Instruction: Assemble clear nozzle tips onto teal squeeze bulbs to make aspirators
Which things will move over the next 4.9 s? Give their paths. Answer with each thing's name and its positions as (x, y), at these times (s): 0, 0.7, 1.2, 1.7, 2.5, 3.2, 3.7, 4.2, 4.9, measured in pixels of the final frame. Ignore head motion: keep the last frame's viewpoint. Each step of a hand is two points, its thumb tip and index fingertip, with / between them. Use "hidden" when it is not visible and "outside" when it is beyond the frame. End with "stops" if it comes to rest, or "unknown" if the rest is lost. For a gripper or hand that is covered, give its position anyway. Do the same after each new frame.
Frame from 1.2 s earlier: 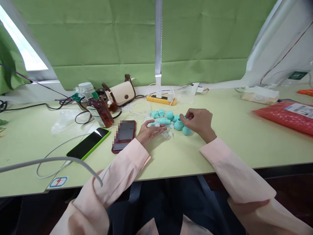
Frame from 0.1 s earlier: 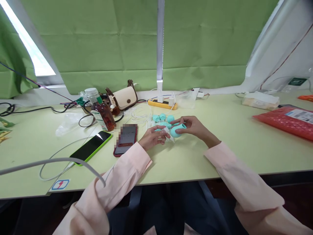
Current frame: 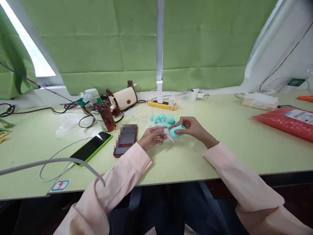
teal squeeze bulb: (177, 131) (171, 135) (168, 141) (168, 143) (168, 142) (169, 142) (169, 140) (178, 129) (177, 127)
clear plastic nozzle: (166, 131) (161, 134) (161, 139) (161, 141) (161, 141) (162, 142) (163, 139) (173, 123) (172, 124)
left hand: (165, 131)/(167, 129) (161, 125)/(160, 133) (160, 133)/(159, 138) (160, 132)/(160, 137) (162, 134)/(160, 132) unknown
right hand: (175, 133)/(180, 129) (164, 138)/(162, 129) (162, 143)/(163, 139) (161, 150)/(163, 146) (166, 144)/(163, 141) (164, 147)/(164, 143) (163, 148)/(163, 144) (173, 127)/(173, 124) (172, 130)/(171, 125)

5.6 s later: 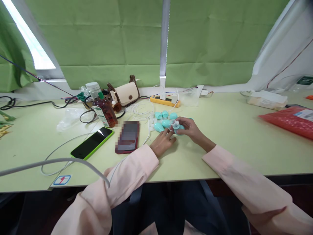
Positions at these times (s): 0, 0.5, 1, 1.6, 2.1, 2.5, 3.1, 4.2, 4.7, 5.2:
teal squeeze bulb: (179, 129) (175, 132) (178, 129) (178, 135) (178, 135) (178, 133) (177, 135) (177, 136) (179, 131) (204, 111)
clear plastic nozzle: (176, 125) (176, 136) (177, 132) (172, 130) (171, 130) (171, 129) (170, 132) (170, 128) (173, 122) (209, 101)
small translucent white tip: hidden hidden hidden (165, 124) (166, 125) (166, 127) (166, 131) (167, 123) (171, 118) (211, 95)
left hand: (172, 140)/(174, 140) (169, 138)/(172, 137) (169, 132)/(171, 131) (163, 123)/(163, 122) (165, 124)/(165, 123) (166, 127)/(166, 125) (166, 131)/(166, 129) (167, 124)/(169, 125) (164, 122)/(169, 119) (167, 133)/(169, 132)
right hand: (175, 133)/(174, 126) (174, 140)/(172, 133) (176, 137)/(174, 128) (173, 135)/(174, 133) (170, 132)/(172, 134) (170, 132)/(171, 133) (169, 136)/(170, 136) (171, 128)/(171, 133) (175, 126)/(175, 113) (207, 103)/(212, 95)

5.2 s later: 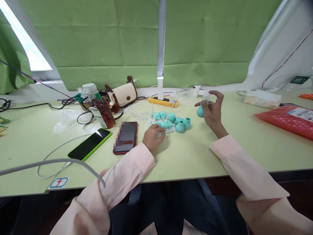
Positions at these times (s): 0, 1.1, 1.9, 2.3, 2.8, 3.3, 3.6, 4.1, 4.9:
teal squeeze bulb: (201, 111) (197, 117) stops
clear plastic nozzle: (205, 101) (201, 110) stops
small translucent white tip: (207, 95) (202, 106) stops
clear plastic nozzle: (169, 131) (169, 131) (169, 131) (169, 132) (169, 133) (172, 138) (173, 135) (172, 137) (172, 135)
left hand: (164, 133)/(167, 132) (165, 139)/(165, 136) (165, 140)/(167, 136) (168, 140)/(168, 137) (170, 140)/(169, 139) (169, 140)/(168, 137) (171, 141)/(170, 141) (169, 138)/(170, 136) (170, 135)/(171, 132)
right hand: (203, 103)/(208, 95) (197, 112)/(198, 105) (173, 134)/(168, 130) (171, 135)/(169, 131) (171, 135)/(168, 133) (174, 141)/(169, 138) (174, 138)/(170, 135) (177, 140)/(170, 138) (172, 140)/(170, 136)

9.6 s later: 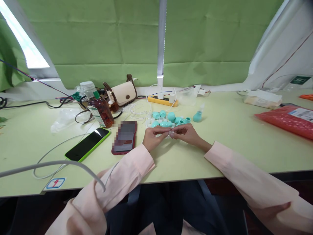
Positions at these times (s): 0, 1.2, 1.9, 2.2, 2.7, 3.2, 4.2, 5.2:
clear plastic nozzle: (171, 133) (168, 142) (164, 143) (163, 145) (163, 143) (164, 144) (164, 147) (164, 149)
left hand: (171, 133)/(172, 131) (168, 142)/(169, 140) (167, 146)/(167, 140) (168, 149)/(167, 143) (167, 146)/(166, 142) (168, 149)/(167, 142) (169, 154)/(168, 144) (169, 155)/(168, 147)
right hand: (171, 136)/(169, 134) (169, 146)/(166, 140) (169, 147)/(165, 141) (169, 148)/(167, 144) (168, 151)/(165, 144) (168, 151)/(167, 144) (169, 151)/(168, 146) (169, 155)/(169, 153)

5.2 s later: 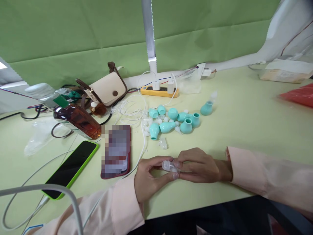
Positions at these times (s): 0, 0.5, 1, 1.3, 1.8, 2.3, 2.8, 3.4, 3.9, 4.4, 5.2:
clear plastic nozzle: (170, 166) (163, 158) (167, 167) (163, 158) (167, 159) (164, 156) (160, 153) (158, 149) (158, 154) (163, 163) (160, 169)
teal squeeze bulb: (154, 131) (154, 131) (154, 131) (154, 131) (154, 131) (156, 133) (157, 134) (158, 132) (178, 149) (179, 162) (176, 170)
left hand: (178, 177)/(174, 162) (171, 161)/(168, 155) (173, 169)/(174, 162) (168, 162)/(164, 153) (173, 164)/(170, 153) (170, 161)/(169, 150) (166, 157)/(166, 146) (163, 154)/(158, 146) (160, 155)/(163, 157) (160, 157)/(156, 173) (152, 158)/(157, 173)
right hand: (178, 175)/(177, 174) (175, 153)/(167, 144) (173, 155)/(163, 149) (172, 155)/(164, 149) (164, 147)/(154, 136) (162, 139)/(154, 134) (162, 141)/(154, 135) (161, 138)/(157, 128) (175, 155)/(176, 147) (177, 167)/(171, 157) (170, 175)/(168, 166)

